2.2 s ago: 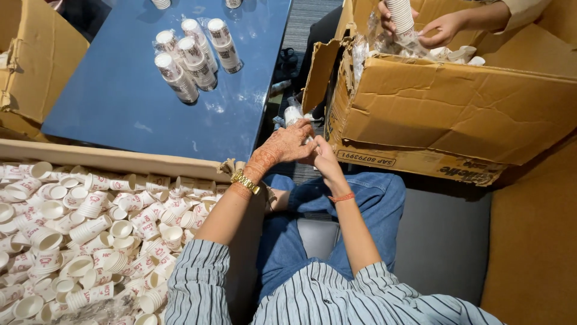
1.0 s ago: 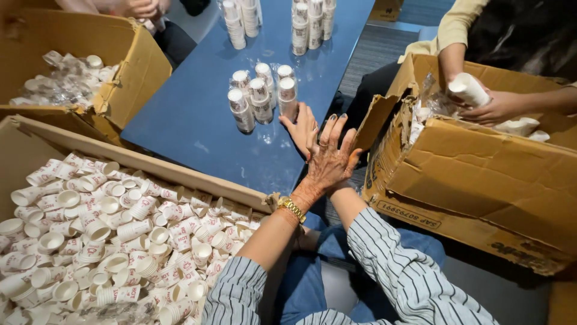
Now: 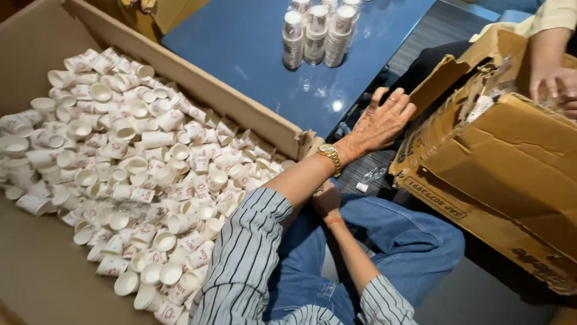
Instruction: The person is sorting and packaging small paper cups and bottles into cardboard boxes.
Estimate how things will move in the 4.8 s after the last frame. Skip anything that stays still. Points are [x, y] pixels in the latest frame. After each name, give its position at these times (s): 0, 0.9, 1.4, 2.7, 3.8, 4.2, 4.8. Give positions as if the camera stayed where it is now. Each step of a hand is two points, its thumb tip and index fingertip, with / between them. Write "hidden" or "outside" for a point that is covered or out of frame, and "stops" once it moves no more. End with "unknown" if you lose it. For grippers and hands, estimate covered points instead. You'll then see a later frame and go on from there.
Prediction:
stack of nested paper cups: hidden hidden hidden [210, 129] [223, 150] [240, 140] [235, 141]
left hand: [401, 118]/[411, 104] [212, 182]/[195, 178] [165, 170]/[159, 155] [196, 132]/[188, 110] [201, 135]/[194, 121] [214, 145]/[190, 123] [242, 162]/[229, 135]
right hand: [315, 181]/[317, 183] [310, 188]/[318, 185] [311, 185]/[318, 182] [207, 143]/[218, 110] [208, 161]/[220, 140] [222, 143]/[235, 127] [226, 139]/[245, 130]

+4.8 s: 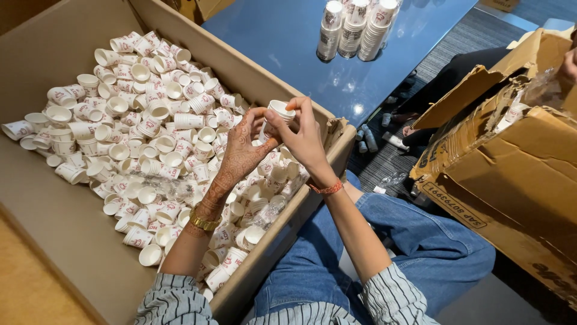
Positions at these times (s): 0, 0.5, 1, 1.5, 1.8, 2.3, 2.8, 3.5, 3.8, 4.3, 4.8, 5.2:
stack of nested paper cups: [277, 117] [282, 116] [300, 108] [264, 123] [269, 124] [291, 111] [268, 119] [285, 108] [293, 106] [267, 119] [356, 86] [368, 88]
left hand: [280, 140]/[271, 112] [279, 139]/[271, 111] [253, 120]/[243, 96] [270, 129]/[265, 116] [268, 126]/[264, 114] [280, 146]/[274, 114] [270, 121]/[265, 108] [274, 139]/[269, 104] [271, 147]/[268, 114] [271, 138]/[265, 116] [244, 138]/[229, 123] [248, 169]/[248, 153]
right hand: [269, 114]/[288, 108] [280, 107]/[292, 101] [307, 96]/[318, 89] [262, 143]/[273, 101] [263, 135]/[271, 105] [284, 104]/[293, 96] [262, 135]/[272, 106] [273, 111]/[286, 98] [281, 105]/[292, 93] [265, 136]/[270, 108] [334, 86]/[363, 69] [350, 97]/[376, 78]

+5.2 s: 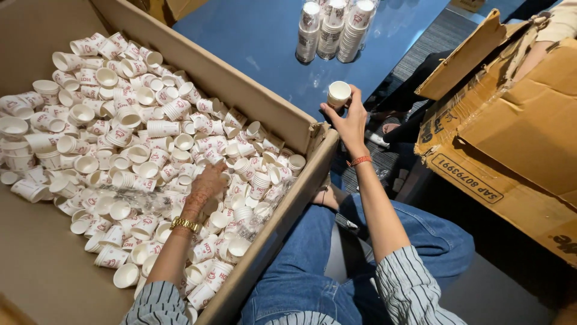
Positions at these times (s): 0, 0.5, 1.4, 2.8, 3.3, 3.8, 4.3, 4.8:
stack of nested paper cups: [338, 96] [329, 96] [329, 96] [329, 96] [311, 79] [339, 79] [321, 80] [321, 80]
white paper cup with red print: hidden hidden [289, 115] [297, 45] hidden hidden hidden hidden
white paper cup with fine print: hidden [215, 141] [220, 119] [212, 125] [215, 122] [220, 126] [219, 131] [249, 123]
small bunch of red-printed paper cups: hidden hidden [215, 141] [225, 142] [229, 140] [232, 143] [234, 147] [249, 155]
left hand: [227, 183]/[225, 166] [205, 139]/[204, 135] [203, 122]/[204, 112] [202, 129]/[206, 122] [205, 124]/[210, 115] [210, 127]/[215, 120] [214, 134]/[217, 125] [232, 132]/[238, 122]
right hand: [322, 105]/[345, 86] [320, 100]/[337, 84] [279, 120]/[294, 97] [284, 53]/[297, 51] [305, 96]/[316, 84] [352, 97]/[343, 72] [333, 106]/[310, 78] [260, 135]/[258, 105]

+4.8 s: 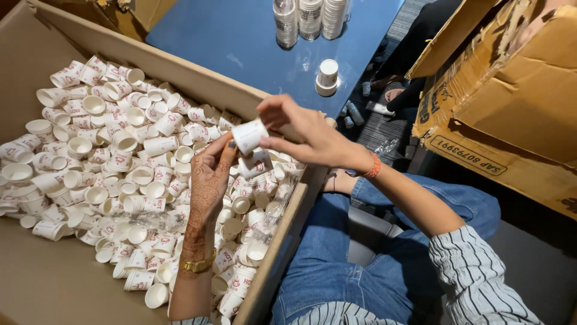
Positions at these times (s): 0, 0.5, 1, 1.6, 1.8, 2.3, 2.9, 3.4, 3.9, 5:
white paper cup with fine print: [250, 135] [327, 70] hidden hidden hidden hidden hidden hidden hidden hidden
small bunch of red-printed paper cups: [255, 163] [246, 146] [259, 152] [265, 158] [271, 165] [273, 169] [268, 166] [259, 164] [271, 167] [312, 70]
left hand: [233, 143]/[237, 131] [236, 151]/[227, 127] [250, 158]/[234, 124] [257, 167]/[246, 128] [259, 169]/[248, 129] [263, 170]/[254, 135] [257, 166]/[249, 138] [246, 156]/[239, 134] [267, 175]/[261, 140] [273, 180]/[250, 150]
right hand: [264, 146]/[255, 113] [326, 75]/[324, 54] [262, 157]/[252, 121] [319, 68]/[321, 55] [314, 69]/[316, 58] [303, 62]/[307, 57] [294, 86]/[291, 79] [260, 158]/[248, 143] [307, 74]/[313, 66] [305, 84]/[316, 49]

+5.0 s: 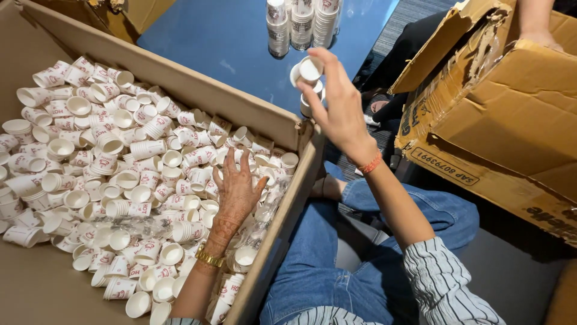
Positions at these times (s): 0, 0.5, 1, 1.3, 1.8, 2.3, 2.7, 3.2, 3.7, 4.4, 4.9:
short stack of red-printed paper cups: hidden hidden [224, 151] [214, 157] [208, 157] [224, 162] [226, 172] [228, 170] [218, 166] [151, 180] [154, 178]
white paper cup with red print: hidden hidden hidden [232, 132] [240, 111] [233, 131] [233, 132] [232, 132] [226, 118] [294, 50] [284, 71]
left hand: [266, 180]/[243, 150] [260, 198]/[249, 173] [230, 157]/[227, 147] [210, 156]/[218, 144] [197, 153]/[212, 139] [215, 151]/[221, 145] [222, 153]/[227, 144] [220, 150]/[225, 141] [212, 146]/[213, 144] [143, 157]/[144, 159] [143, 157]/[143, 154]
right hand: [299, 85]/[311, 52] [298, 91]/[305, 61] [238, 133]/[239, 106] [236, 141]/[237, 115] [243, 116]/[246, 90] [237, 137]/[231, 113] [236, 137]/[232, 113] [236, 137]/[229, 114] [233, 123]/[231, 99] [289, 47]/[296, 27] [276, 81]/[283, 55]

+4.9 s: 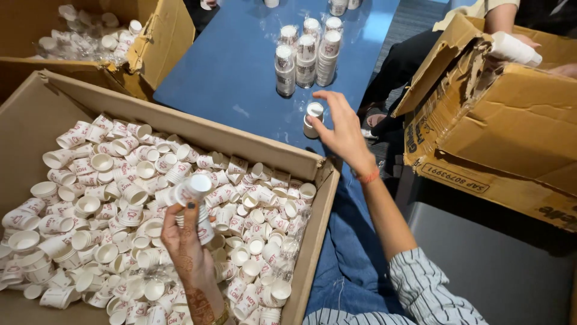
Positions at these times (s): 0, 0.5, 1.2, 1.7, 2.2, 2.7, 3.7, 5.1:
short stack of red-printed paper cups: [197, 225] [213, 217] [240, 204] [240, 205] [249, 207] [256, 206] [256, 218] hidden
white paper cup with red print: [193, 189] [216, 183] [264, 174] [328, 128] [321, 113] hidden hidden hidden
white paper cup with red print: hidden [198, 186] [241, 178] [242, 178] [256, 177] [263, 174] [320, 111] hidden
left hand: [186, 206]/[185, 202] [227, 201]/[225, 196] [252, 195]/[249, 187] [246, 196]/[236, 179] [255, 196]/[250, 180] [258, 195]/[261, 185] [235, 198]/[254, 194] [321, 119]/[310, 94]
right hand: [308, 121]/[312, 97] [280, 159]/[281, 144] [266, 188]/[261, 165] [330, 136]/[337, 119] [318, 112]/[323, 97] [266, 177]/[264, 161] [318, 117]/[321, 94] [269, 212]/[282, 195]

